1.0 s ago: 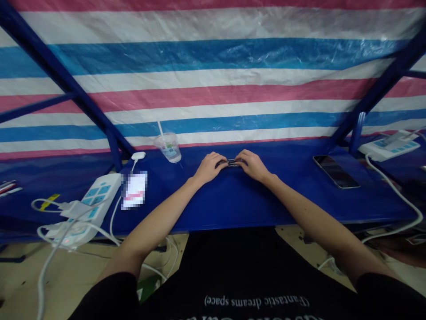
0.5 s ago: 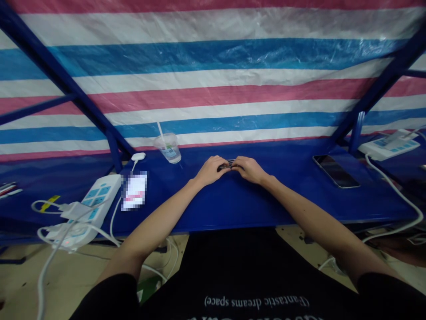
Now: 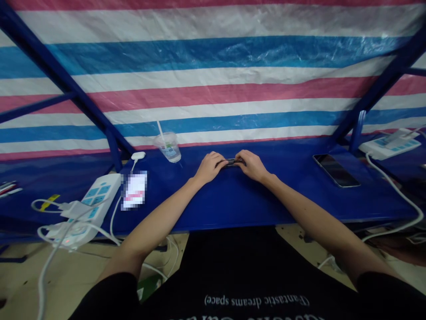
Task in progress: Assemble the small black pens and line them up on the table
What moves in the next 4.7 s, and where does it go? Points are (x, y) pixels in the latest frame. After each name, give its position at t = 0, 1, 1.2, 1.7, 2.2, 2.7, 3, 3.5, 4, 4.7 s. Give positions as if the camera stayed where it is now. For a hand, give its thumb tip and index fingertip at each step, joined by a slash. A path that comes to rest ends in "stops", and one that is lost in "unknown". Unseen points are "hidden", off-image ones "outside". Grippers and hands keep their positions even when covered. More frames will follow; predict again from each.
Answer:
left hand: (228, 162)/(227, 163) (228, 162)/(227, 162) (227, 161)/(226, 163) (218, 154)/(219, 158) (217, 154)/(218, 159) (217, 155)/(217, 154) (215, 157)/(216, 156) (217, 158)/(219, 158) (220, 159)/(221, 159) (225, 169)/(225, 166)
right hand: (236, 162)/(236, 162) (235, 162)/(235, 162) (235, 163)/(235, 163) (244, 145)/(237, 153) (249, 141)/(239, 153) (238, 150)/(237, 149) (237, 155)/(235, 156) (232, 163)/(231, 155) (229, 169)/(228, 166) (232, 164)/(231, 166)

